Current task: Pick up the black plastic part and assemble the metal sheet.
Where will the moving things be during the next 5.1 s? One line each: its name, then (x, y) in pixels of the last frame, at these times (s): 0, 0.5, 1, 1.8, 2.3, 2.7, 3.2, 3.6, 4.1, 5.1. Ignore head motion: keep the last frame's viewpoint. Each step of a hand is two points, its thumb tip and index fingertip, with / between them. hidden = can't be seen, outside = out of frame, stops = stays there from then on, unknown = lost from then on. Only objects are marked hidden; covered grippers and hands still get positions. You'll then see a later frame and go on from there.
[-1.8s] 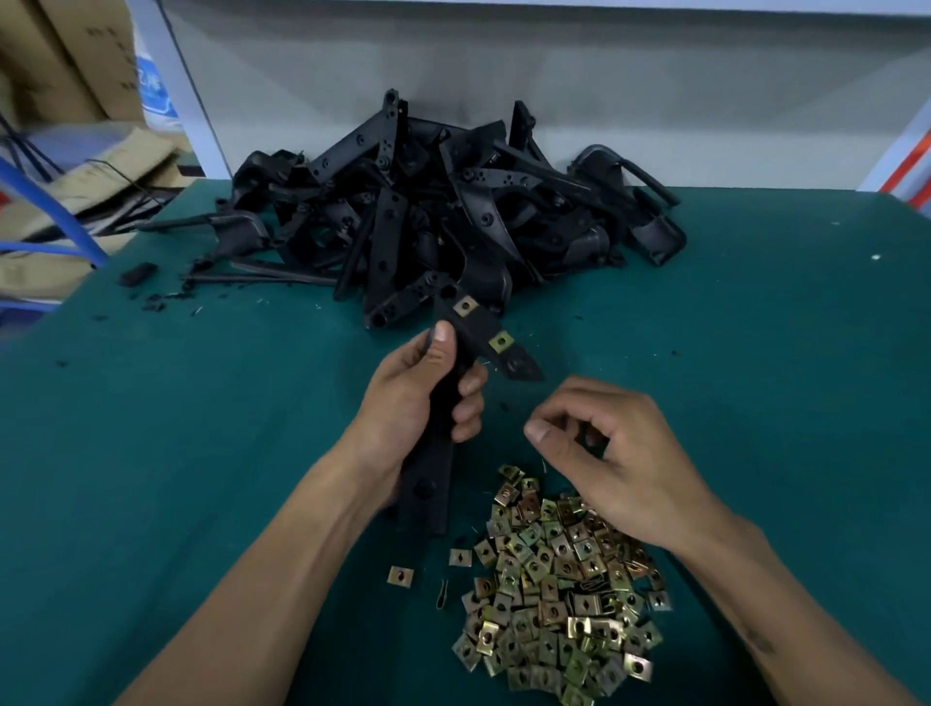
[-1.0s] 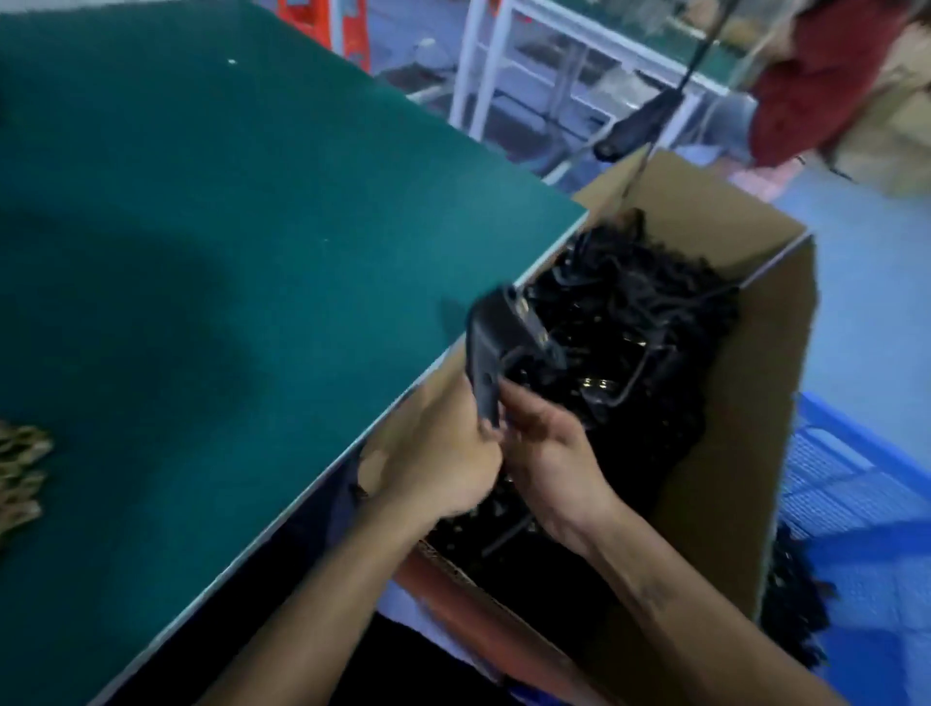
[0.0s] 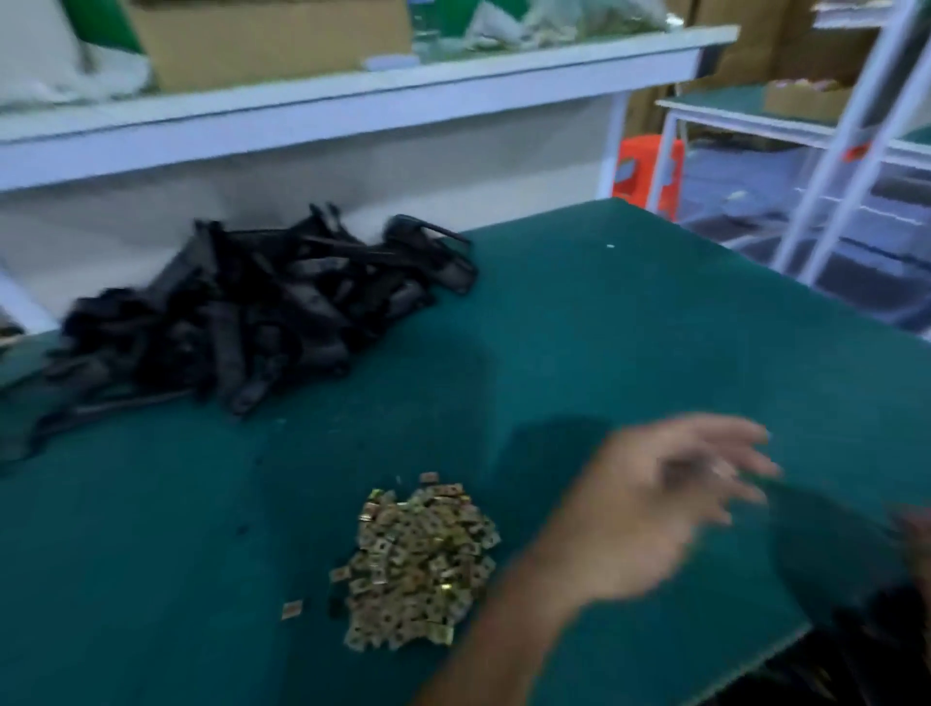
black plastic bracket: (311, 313) (311, 313) (287, 306) (278, 485) (271, 479) (295, 479) (281, 486) (300, 485) (292, 479) (309, 437)
brass-colored metal clip: hidden hidden hidden hidden hidden hidden (374, 462) (384, 434) hidden hidden
left hand: (716, 468)/(735, 444) (245, 441)/(262, 433) (251, 408)/(300, 414) (276, 423)/(340, 417) (289, 433)/(302, 414) (308, 436)/(329, 413) (300, 426)/(295, 419) (320, 439)/(340, 432) (298, 426)/(332, 424) (300, 437)/(292, 456)

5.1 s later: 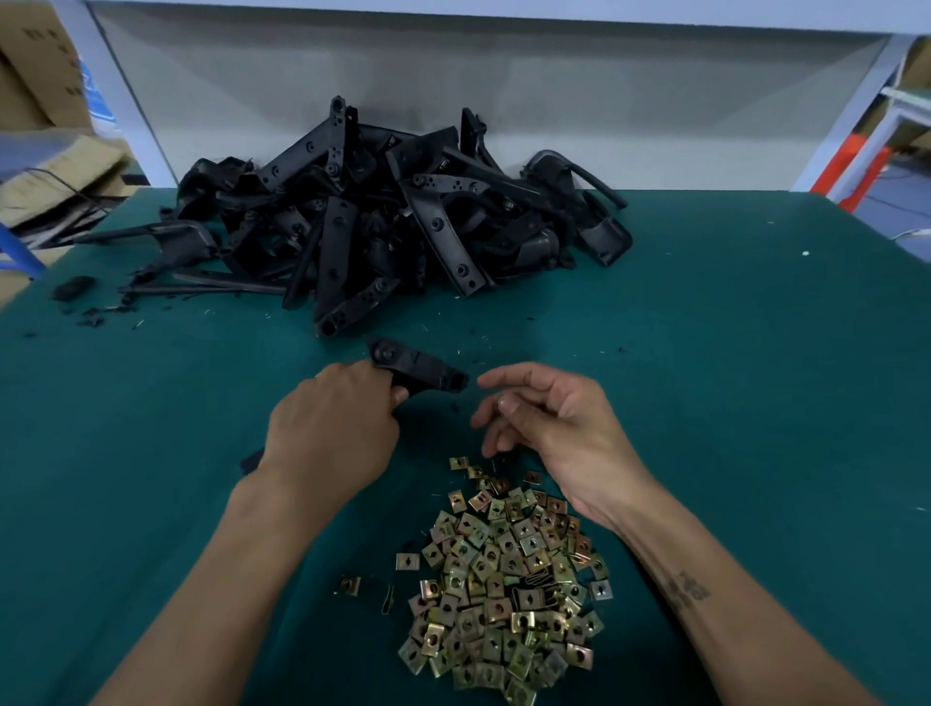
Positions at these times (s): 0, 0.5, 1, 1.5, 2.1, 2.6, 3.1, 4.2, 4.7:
black plastic bracket: (400, 381) (401, 378) (419, 374) (447, 389) (453, 395) (450, 395) (450, 389) (429, 385) (451, 390)
brass-colored metal clip: hidden hidden (524, 368) (519, 371) (504, 385) (495, 391) hidden (471, 380) (492, 403)
brass-colored metal clip: hidden hidden hidden hidden hidden hidden hidden (517, 473) (514, 429)
left hand: (393, 380)/(378, 398) (415, 387)/(396, 402) (436, 368)/(409, 387) (473, 383)/(454, 388) (478, 393)/(454, 392) (474, 391)/(441, 406) (456, 395)/(426, 414) (457, 381)/(413, 417) (461, 383)/(428, 429)
right hand: (500, 401)/(481, 386) (526, 380)/(515, 370) (526, 374)/(519, 359) (526, 381)/(523, 358) (502, 380)/(503, 369) (497, 387)/(505, 381) (483, 396)/(495, 401) (519, 486)/(505, 468) (526, 394)/(532, 377)

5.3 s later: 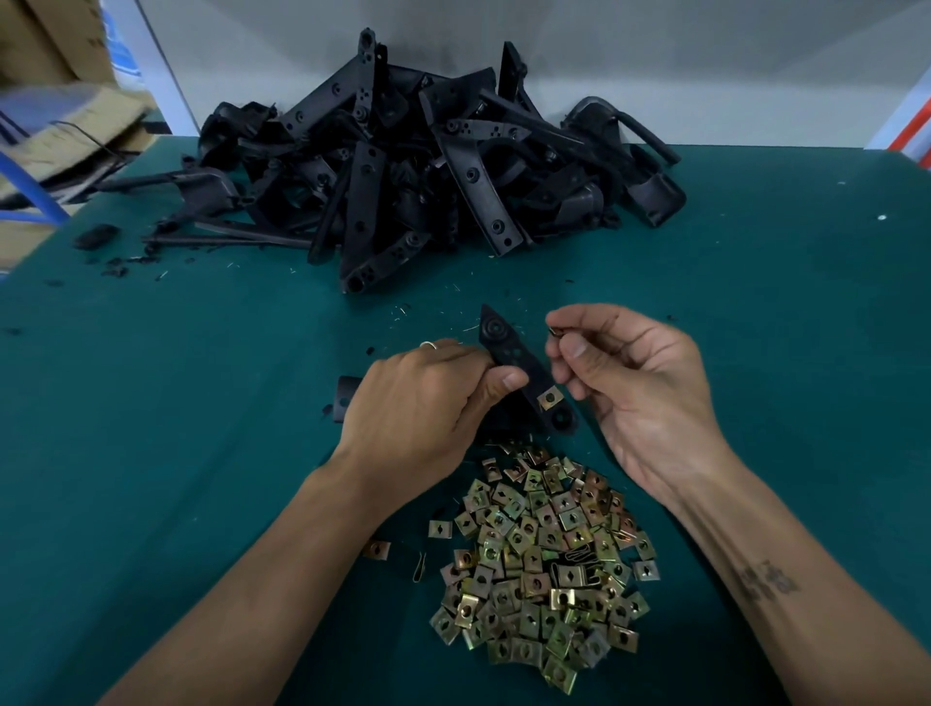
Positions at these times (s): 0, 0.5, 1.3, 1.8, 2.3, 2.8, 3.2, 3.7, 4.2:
black plastic bracket: (514, 376) (519, 382) (519, 380) (516, 380) (513, 381) (509, 378) (498, 373) (497, 378) (481, 263)
brass-colored metal clip: (550, 397) (556, 409) (557, 406) (552, 406) (551, 408) (542, 406) (538, 396) (541, 398) (421, 207)
brass-colored metal clip: (557, 333) (552, 336) (544, 341) (532, 349) (527, 353) (516, 351) (504, 350) (496, 360) (489, 207)
left hand: (515, 357)/(465, 396) (519, 369)/(497, 381) (523, 369)/(493, 384) (516, 365)/(484, 385) (504, 359)/(481, 390) (501, 357)/(478, 383) (493, 349)/(474, 379) (496, 355)/(489, 382) (441, 216)/(432, 322)
right hand: (561, 345)/(550, 325) (539, 353)/(547, 337) (539, 349)/(549, 340) (533, 346)/(539, 339) (534, 345)/(551, 370) (556, 358)/(545, 375) (542, 362)/(511, 357) (517, 411)/(509, 376) (514, 360)/(519, 293)

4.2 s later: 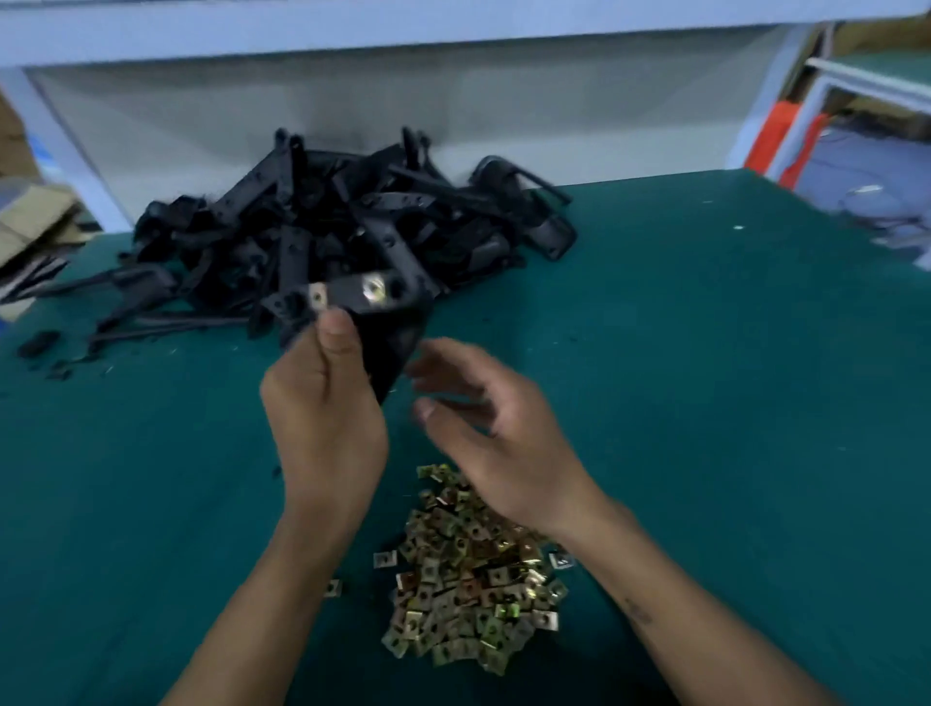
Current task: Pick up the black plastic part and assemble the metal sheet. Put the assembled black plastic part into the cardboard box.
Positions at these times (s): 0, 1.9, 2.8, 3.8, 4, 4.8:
black plastic bracket: (390, 245) (390, 245) (373, 224) (348, 455) (348, 456) (348, 467)
left hand: (332, 304)/(346, 383) (548, 382)/(580, 375) (315, 373)/(343, 385) (371, 401)/(398, 399) (370, 393)/(398, 395) (372, 398)/(405, 412)
right hand: (419, 402)/(420, 346) (582, 457)/(553, 426) (407, 222)/(403, 233) (423, 470)/(421, 456) (418, 475)/(415, 462) (476, 406)/(452, 381)

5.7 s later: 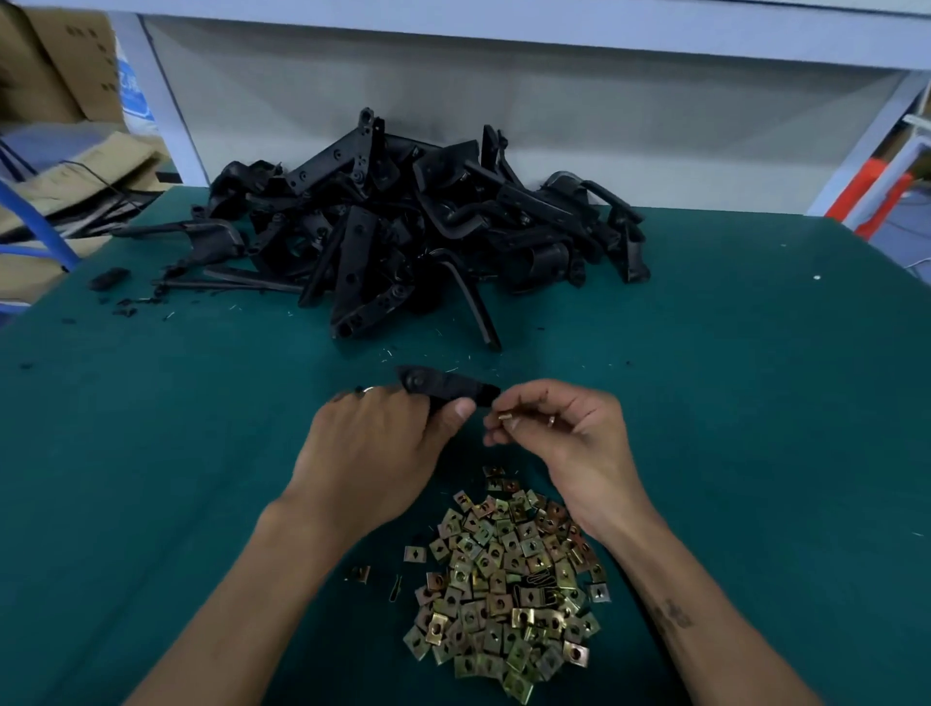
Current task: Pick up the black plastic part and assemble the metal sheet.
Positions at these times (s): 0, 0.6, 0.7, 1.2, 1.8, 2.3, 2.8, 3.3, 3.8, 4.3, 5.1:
black plastic bracket: (433, 399) (443, 405) (436, 404) (443, 411) (455, 419) (454, 415) (456, 413) (445, 406) (438, 403) (434, 404) (429, 398)
brass-colored metal clip: (505, 418) (550, 389) (546, 395) hidden hidden (506, 402) (503, 404) (500, 406) (494, 399) (488, 402) (484, 390)
left hand: (465, 397)/(411, 437) (474, 396)/(432, 419) (470, 394)/(426, 418) (475, 402)/(428, 422) (479, 413)/(436, 420) (462, 412)/(432, 423) (461, 409)/(438, 421) (448, 405)/(431, 424) (431, 409)/(416, 430) (467, 397)/(432, 418) (451, 382)/(418, 423)
right hand: (505, 419)/(496, 404) (550, 387)/(530, 368) (549, 389)/(520, 375) (541, 394)/(527, 388) (509, 399)/(508, 387) (506, 395)/(506, 394) (508, 391)/(500, 419) (505, 390)/(495, 420) (481, 423)/(488, 404) (516, 479)/(506, 456) (496, 466)/(493, 464)

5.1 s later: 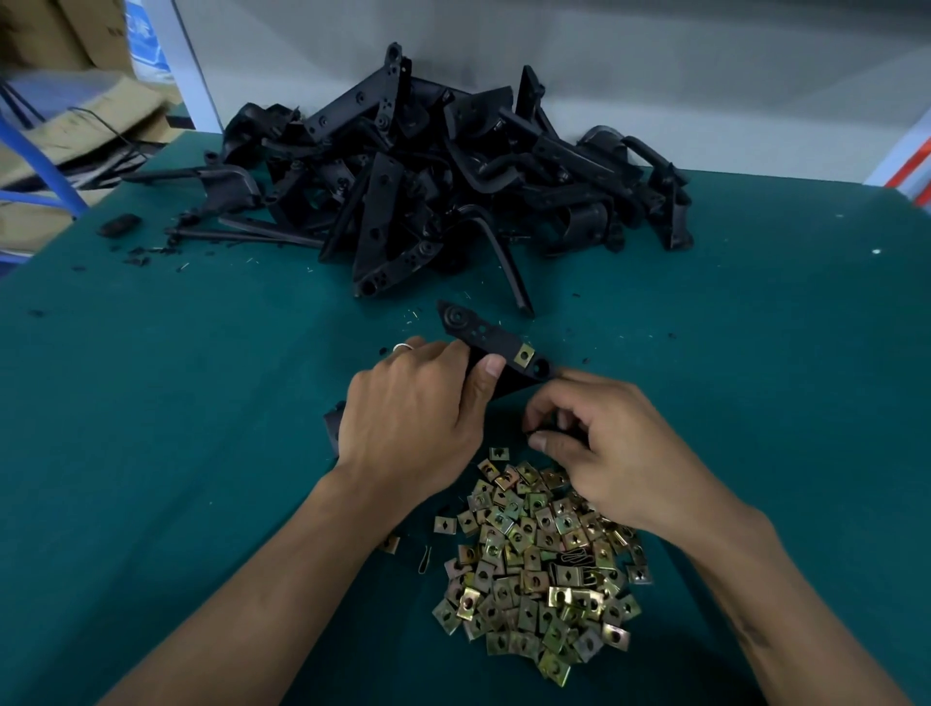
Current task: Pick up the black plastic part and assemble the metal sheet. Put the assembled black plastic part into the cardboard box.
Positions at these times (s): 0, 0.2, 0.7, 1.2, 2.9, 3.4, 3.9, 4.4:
black plastic bracket: (479, 358) (493, 369) (525, 391) (522, 400) outside hidden hidden hidden
black plastic bracket: (500, 249) (500, 249) (500, 249) (500, 249) (500, 249) (500, 249) (500, 249) (539, 233)
brass-colored metal clip: (524, 355) (539, 377) (558, 409) (556, 419) outside hidden hidden hidden
brass-colored metal clip: hidden (584, 365) (544, 350) (533, 364) outside hidden hidden hidden
left hand: (489, 345)/(450, 388) (499, 354)/(457, 398) (522, 381)/(479, 405) (529, 384)/(484, 407) outside outside (512, 350)/(543, 321) (428, 327)/(447, 316)
right hand: (529, 437)/(528, 435) (580, 379)/(576, 351) (547, 366)/(554, 346) (536, 371)/(549, 370) outside unknown

